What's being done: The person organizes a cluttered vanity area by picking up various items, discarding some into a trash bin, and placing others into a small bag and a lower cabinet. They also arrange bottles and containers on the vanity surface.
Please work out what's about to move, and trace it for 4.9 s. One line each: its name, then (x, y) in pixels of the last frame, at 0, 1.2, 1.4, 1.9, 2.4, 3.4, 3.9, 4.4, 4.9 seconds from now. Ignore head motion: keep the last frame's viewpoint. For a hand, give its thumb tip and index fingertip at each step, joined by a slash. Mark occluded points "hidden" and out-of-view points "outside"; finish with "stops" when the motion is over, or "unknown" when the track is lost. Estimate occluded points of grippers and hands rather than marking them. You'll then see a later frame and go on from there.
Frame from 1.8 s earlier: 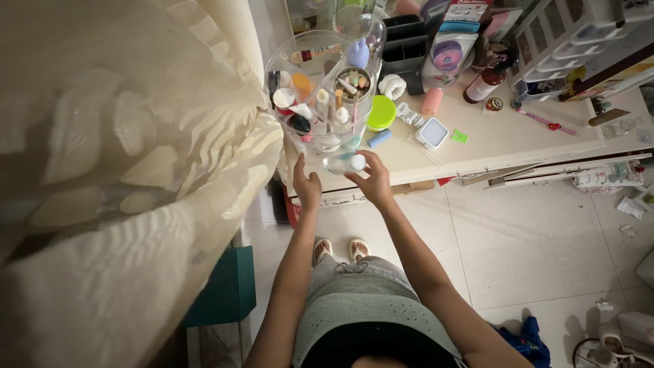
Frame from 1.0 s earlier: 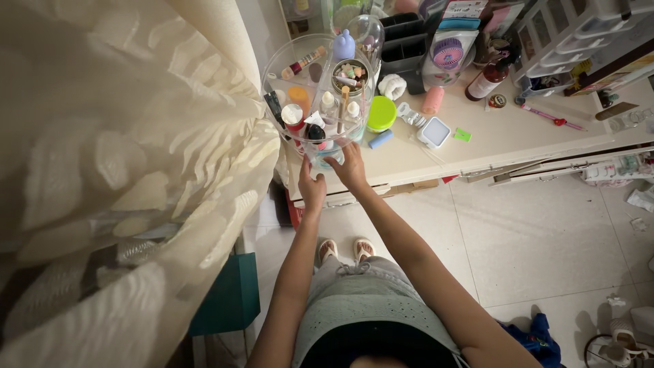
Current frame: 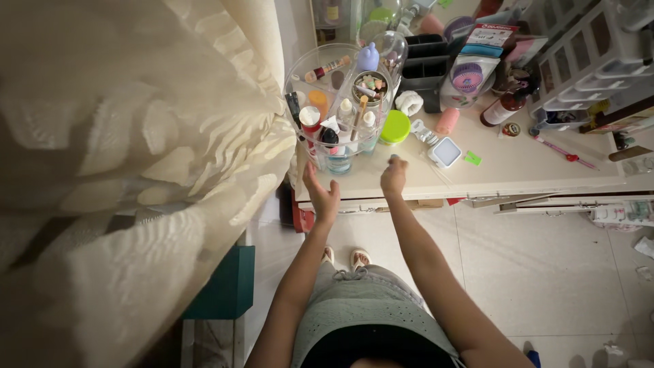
left hand: (333, 181)/(308, 162) (337, 125)/(328, 112) (341, 120)/(327, 110) (341, 115)/(327, 103) (342, 118)/(329, 103) (356, 151)/(327, 131) (347, 167)/(321, 152) (359, 177)/(340, 161) (397, 191)/(394, 168)
right hand: (389, 165)/(390, 156) (355, 146)/(372, 135) (348, 137)/(354, 125) (343, 139)/(346, 130) (350, 137)/(352, 134) (358, 160)/(374, 141) (357, 167)/(357, 153) (365, 175)/(365, 161) (411, 189)/(416, 181)

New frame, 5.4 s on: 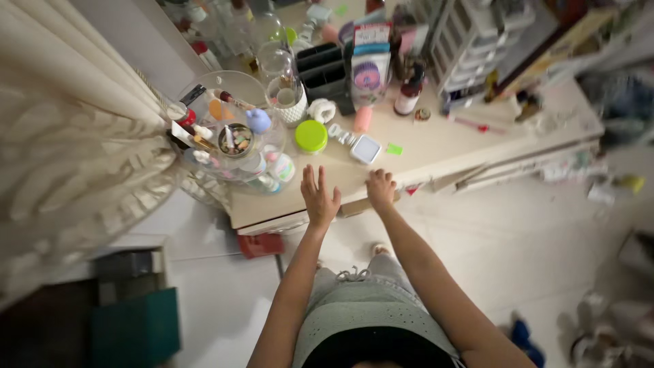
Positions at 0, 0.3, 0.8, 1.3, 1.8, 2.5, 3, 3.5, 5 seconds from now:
thin clear plastic stick: hidden (362, 167) (338, 155) (339, 140) (365, 124) (388, 79) (390, 69) hidden hidden
left hand: (337, 188)/(321, 166) (347, 194)/(327, 177) (348, 169)/(342, 163) (335, 156)/(339, 151) (343, 139)/(332, 116) (361, 117)/(347, 90) (359, 118)/(343, 93) (359, 118)/(342, 94) (344, 140)/(325, 114)
right hand: (366, 178)/(371, 169) (367, 172)/(369, 169) (350, 175)/(350, 172) (339, 149)/(344, 136) (370, 128)/(371, 122) (380, 85)/(381, 82) (384, 79)/(384, 75) (373, 94)/(376, 83) (352, 129)/(359, 115)

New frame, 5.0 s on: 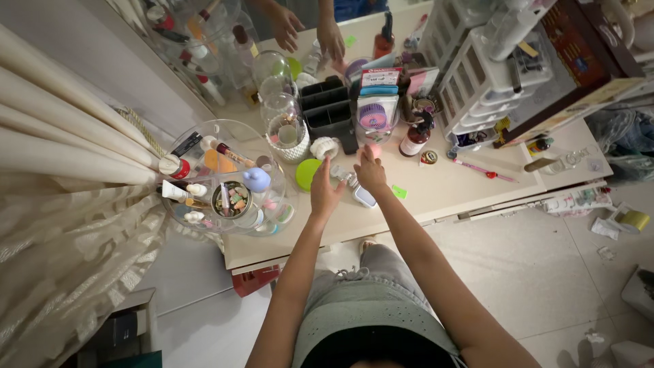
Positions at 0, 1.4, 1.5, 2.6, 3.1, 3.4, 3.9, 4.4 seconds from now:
small pink bottle: (372, 151) (256, 136) (271, 138) hidden hidden hidden hidden hidden
dark red concealer tube with round beige tip: (227, 151) hidden hidden (212, 201) (183, 212) (179, 198) (163, 199) hidden
left hand: (346, 181)/(327, 155) (247, 147)/(218, 133) (244, 141)/(217, 130) (228, 208)/(213, 201) (196, 220)/(178, 211) (178, 218)/(160, 204) (190, 205)/(175, 195) (206, 200)/(191, 192)
right hand: (354, 166)/(362, 151) (263, 140)/(271, 117) (287, 140)/(299, 121) (266, 192)/(271, 186) (258, 216)/(260, 203) (180, 209)/(174, 185) (168, 205)/(156, 192) (171, 198)/(156, 191)

